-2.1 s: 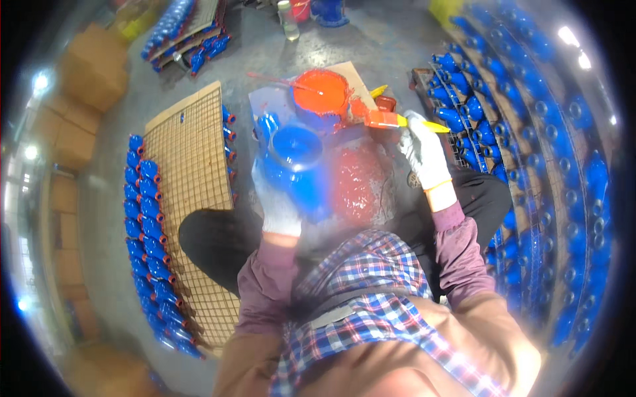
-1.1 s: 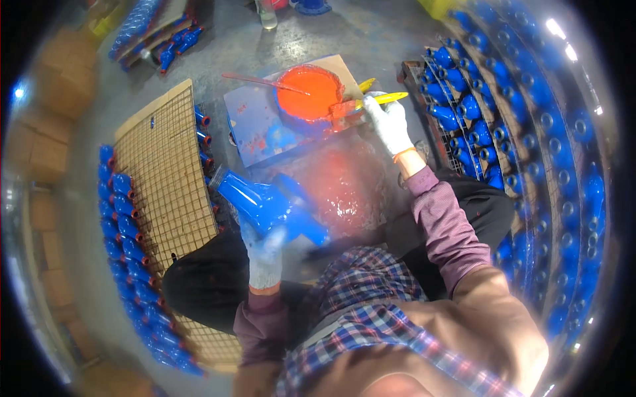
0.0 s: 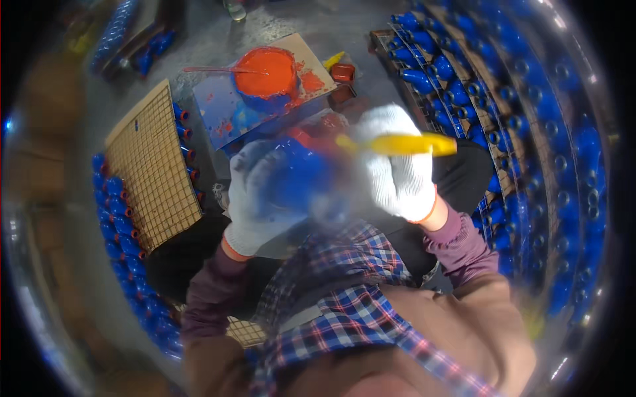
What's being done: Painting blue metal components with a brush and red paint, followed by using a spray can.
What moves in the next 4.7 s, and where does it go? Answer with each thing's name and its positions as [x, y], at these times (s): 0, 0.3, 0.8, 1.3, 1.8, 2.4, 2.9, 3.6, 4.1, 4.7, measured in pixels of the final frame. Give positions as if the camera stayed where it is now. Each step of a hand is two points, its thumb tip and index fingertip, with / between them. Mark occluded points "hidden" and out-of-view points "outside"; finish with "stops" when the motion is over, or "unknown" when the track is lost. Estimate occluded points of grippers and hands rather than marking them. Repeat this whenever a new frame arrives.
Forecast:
yellow-handled paintbrush: [373, 145] [352, 165] [376, 109] [303, 72] [341, 110] [350, 117] [402, 76] [314, 77] [361, 114] [361, 118]
blue metal valve body: [290, 181] [275, 162] [271, 154] [289, 165] [279, 184] [266, 175] [265, 152] [301, 169] [290, 185] [278, 167]
left hand: [302, 200]/[307, 173] [262, 159]/[268, 142] [241, 145]/[259, 132] [279, 188]/[272, 138] [278, 184]/[284, 169] [252, 180]/[285, 175] [243, 141]/[267, 122] [299, 196]/[294, 142] [278, 171]/[292, 160] [276, 165]/[314, 153]
right hand: [355, 155]/[352, 141] [354, 182]/[344, 165] [369, 120]/[370, 99] [295, 73]/[309, 72] [346, 119]/[339, 105] [353, 126]/[350, 111] [408, 79]/[406, 63] [308, 88]/[323, 84] [360, 123]/[359, 106] [366, 128]/[363, 112]

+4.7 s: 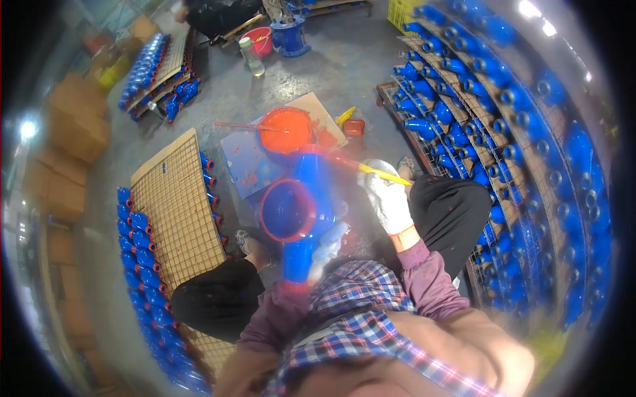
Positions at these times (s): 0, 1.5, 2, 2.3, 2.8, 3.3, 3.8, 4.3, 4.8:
yellow-handled paintbrush: [368, 170] [381, 182] [398, 163] [371, 163] [401, 185] [388, 190] [375, 175] [242, 155] [194, 182]
blue metal valve body: [298, 213] [329, 214] [306, 195] [307, 194] [285, 186] [268, 192] [182, 221] [107, 289] [160, 268]
left hand: [296, 211]/[329, 202] [319, 224]/[330, 180] [317, 215]/[295, 176] [319, 213]/[293, 175] [250, 169]/[276, 158] [239, 186]/[272, 172] [151, 213]/[196, 188] [98, 298]/[103, 269] [153, 278]/[164, 266]
right hand: [372, 178]/[369, 164] [371, 191]/[378, 178] [394, 164]/[396, 154] [366, 169]/[369, 157] [396, 191]/[400, 175] [383, 199]/[386, 185] [376, 173]/[357, 156] [257, 178]/[223, 166] [200, 197]/[192, 194]

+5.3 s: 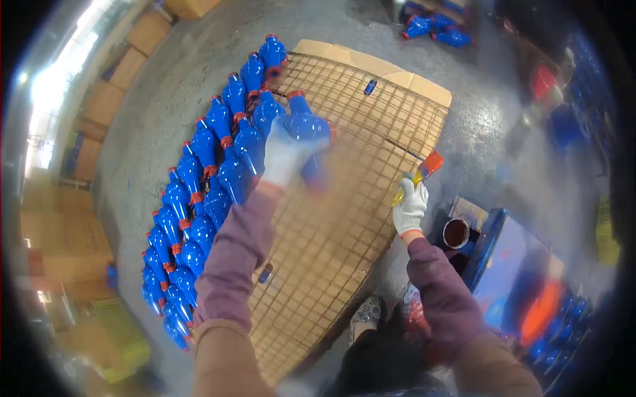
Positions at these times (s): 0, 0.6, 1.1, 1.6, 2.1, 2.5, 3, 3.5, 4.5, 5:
yellow-handled paintbrush: [415, 180] [417, 183] [415, 178] [475, 258] hidden hidden hidden hidden [544, 324] [528, 357]
blue metal valve body: [306, 134] [291, 95] stops
blue metal valve body: hidden hidden hidden hidden hidden hidden hidden hidden [469, 396] outside
left hand: [328, 142]/[298, 118] [306, 97]/[282, 88] [291, 143]/[278, 132] [339, 300]/[332, 288] [379, 306]/[372, 293] [315, 348]/[303, 337] outside outside [449, 369]/[467, 358] outside/[488, 394]
right hand: [403, 194]/[403, 183] [403, 200]/[402, 186] [402, 192]/[401, 181] [455, 276]/[457, 270] unknown

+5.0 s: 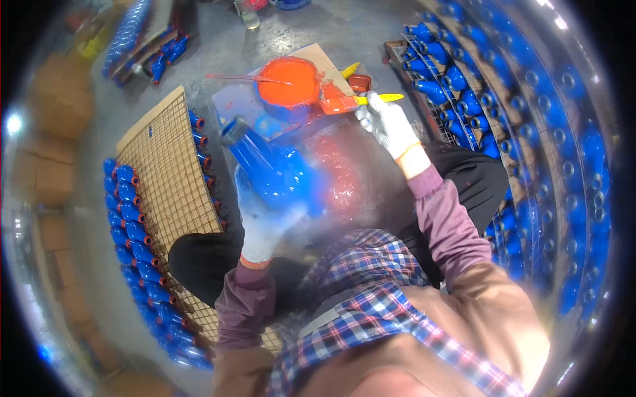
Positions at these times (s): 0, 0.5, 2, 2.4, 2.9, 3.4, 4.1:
yellow-handled paintbrush: [362, 100] [361, 95] [364, 57] [327, 85] [373, 122] [364, 125] [355, 103]
blue metal valve body: [273, 174] [351, 201] [300, 168] [320, 180] [311, 192] [301, 189] [304, 198]
left hand: [296, 197]/[263, 157] [335, 223]/[363, 220] [302, 167]/[290, 143] [304, 200]/[296, 148] [319, 201]/[307, 167] [297, 184]/[317, 179] [292, 192]/[323, 184]
right hand: [370, 93]/[360, 97] [359, 88]/[356, 92] [368, 62]/[368, 48] [320, 81]/[329, 76] [373, 129]/[366, 118] [371, 136]/[369, 118] [357, 116]/[349, 97]

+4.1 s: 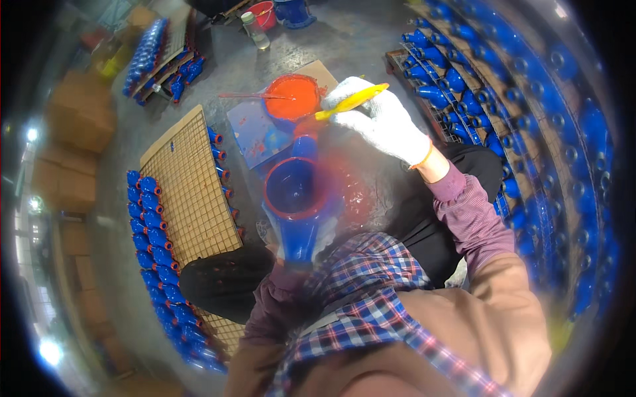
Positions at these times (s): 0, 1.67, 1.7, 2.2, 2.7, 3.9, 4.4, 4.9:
yellow-handled paintbrush: [336, 109] [345, 105] [346, 105] [378, 132] [366, 130] [425, 126] [379, 126] [404, 135]
blue metal valve body: [297, 196] [331, 184] [332, 186] [319, 198] [305, 189] [325, 167] [329, 182] [312, 171]
left hand: [293, 194]/[321, 186] [324, 205]/[319, 157] [325, 204]/[320, 157] [324, 191]/[321, 169] [298, 184]/[334, 173] [327, 191]/[317, 142] [317, 193]/[327, 150] [329, 188]/[304, 154]
right hand: [338, 121]/[330, 105] [337, 105]/[350, 103] [339, 108]/[351, 105] [376, 140]/[371, 131] [371, 141]/[369, 125] [418, 131]/[423, 113] [369, 140]/[376, 122] [396, 140]/[399, 126]

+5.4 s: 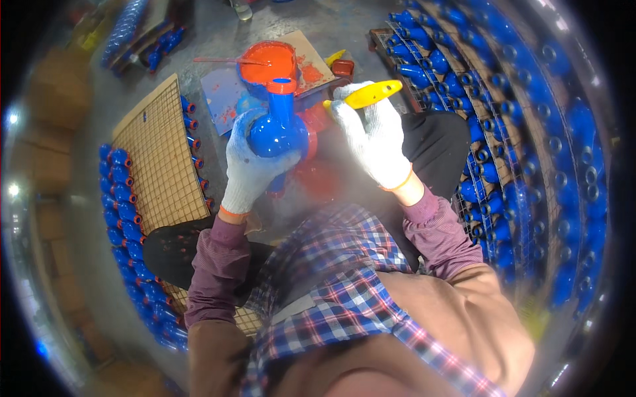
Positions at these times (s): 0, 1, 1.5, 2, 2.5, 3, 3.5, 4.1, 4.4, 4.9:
yellow-handled paintbrush: [345, 102] [333, 113] [257, 190] [289, 192] [261, 116] [181, 123] [186, 117] [194, 121] stops
blue metal valve body: [278, 134] [186, 127] [205, 126] [220, 117] [114, 151] [134, 206] [150, 185] [121, 135] [118, 140] [114, 143]
left hand: [297, 153]/[265, 117] [156, 132]/[186, 107] [171, 128]/[203, 110] [185, 120]/[218, 104] [96, 166]/[128, 119] [123, 216]/[132, 189] [142, 192]/[152, 183] [128, 132]/[116, 139] [124, 137]/[113, 142] [123, 145]/[117, 148]
right hand: [335, 109]/[341, 94] [323, 120]/[323, 107] [271, 195]/[244, 188] [300, 199]/[279, 192] [271, 125]/[246, 117] [191, 136]/[174, 135] [189, 131]/[181, 126] [196, 135]/[186, 129] stops

